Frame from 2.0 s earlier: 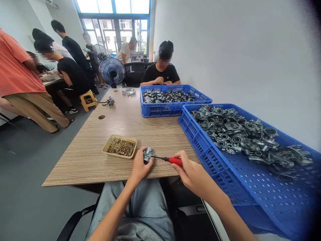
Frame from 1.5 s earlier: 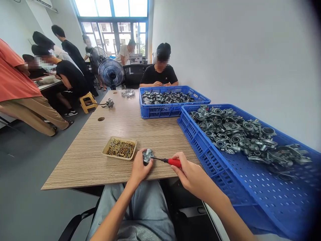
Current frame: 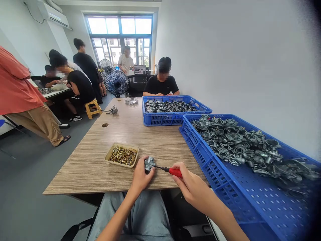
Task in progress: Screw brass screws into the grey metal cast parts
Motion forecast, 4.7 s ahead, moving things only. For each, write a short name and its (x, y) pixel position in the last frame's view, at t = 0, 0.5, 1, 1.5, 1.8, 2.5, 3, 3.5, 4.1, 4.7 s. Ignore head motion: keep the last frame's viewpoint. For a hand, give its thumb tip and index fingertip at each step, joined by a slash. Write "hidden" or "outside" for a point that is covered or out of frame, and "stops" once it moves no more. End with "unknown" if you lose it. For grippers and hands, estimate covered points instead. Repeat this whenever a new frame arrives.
right hand: (176, 175)/(173, 172) (175, 175)/(172, 170) (175, 173)/(172, 168) (175, 172)/(175, 168) (174, 169)/(178, 171) (176, 172)/(175, 169) (177, 168)/(180, 170) (175, 168)/(179, 169) (176, 168)/(178, 169) (175, 170)/(176, 167)

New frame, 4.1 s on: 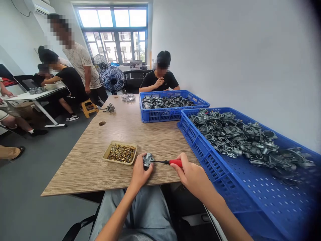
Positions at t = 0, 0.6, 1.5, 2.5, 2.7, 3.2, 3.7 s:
red-handled screwdriver: (169, 163) (169, 163) (175, 153) (165, 165) (162, 166) (154, 163) (171, 144)
grey metal cast part: (147, 160) (148, 159) (147, 160) (153, 161) (153, 163) (149, 160) (167, 136)
left hand: (151, 163)/(148, 154) (151, 163)/(148, 154) (152, 164)/(145, 156) (152, 167)/(152, 153) (154, 169)/(153, 154) (153, 169)/(148, 153) (152, 167)/(151, 157)
right hand: (174, 163)/(177, 164) (174, 165)/(174, 162) (180, 153)/(181, 154) (168, 168)/(166, 169) (163, 171)/(163, 174) (153, 167)/(158, 171) (170, 148)/(172, 151)

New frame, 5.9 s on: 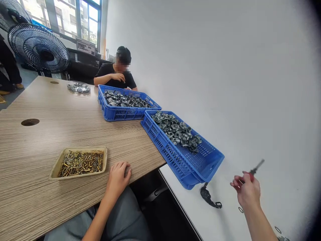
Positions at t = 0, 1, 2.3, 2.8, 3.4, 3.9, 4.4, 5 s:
red-handled screwdriver: hidden hidden hidden (135, 150) (124, 155) (141, 155) (150, 153) (149, 155)
grey metal cast part: hidden hidden hidden (126, 154) (119, 161) (121, 160) stops
left hand: (130, 169)/(130, 166) (130, 169)/(130, 167) (130, 172)/(130, 168) (125, 169)/(119, 155) (125, 167)/(117, 153) (125, 167)/(117, 154) (122, 179)/(120, 164) (80, 162)/(86, 157)

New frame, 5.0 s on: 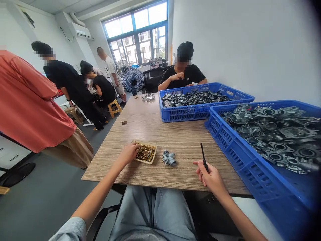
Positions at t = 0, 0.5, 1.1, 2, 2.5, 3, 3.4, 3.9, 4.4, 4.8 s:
grey metal cast part: (169, 159) (169, 159) (169, 159) (169, 159) (171, 159) (173, 165) (172, 167) (174, 161) stops
left hand: (138, 149)/(142, 148) (139, 150)/(141, 151) (166, 154)/(170, 153) (167, 154)/(170, 155) (174, 160)/(173, 154) (180, 169)/(176, 158) (179, 173)/(174, 161) (180, 165)/(172, 155) (178, 164)/(170, 152) (176, 168)/(168, 151)
right hand: (198, 161)/(193, 163) (197, 162)/(193, 164) (197, 161)/(193, 164) (197, 162)/(193, 164) (196, 162)/(193, 165) (196, 162)/(192, 165) (196, 162)/(192, 164) (196, 162)/(192, 165) (196, 165)/(198, 166) (206, 166)/(205, 167)

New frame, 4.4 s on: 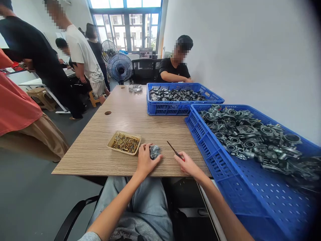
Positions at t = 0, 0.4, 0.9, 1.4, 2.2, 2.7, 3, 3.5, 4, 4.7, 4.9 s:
red-handled screwdriver: (179, 155) (183, 153) (179, 157) (177, 157) (173, 162) (177, 163) (177, 162) (176, 160) stops
right hand: (175, 155)/(176, 156) (183, 156)/(182, 157) (185, 160)/(178, 155) (183, 160)/(176, 155) (183, 168)/(171, 161) (182, 168)/(181, 161) (183, 166)/(184, 165) (182, 165)/(182, 162) (182, 163)/(182, 159) (182, 160)/(183, 160) (181, 164)/(179, 160)

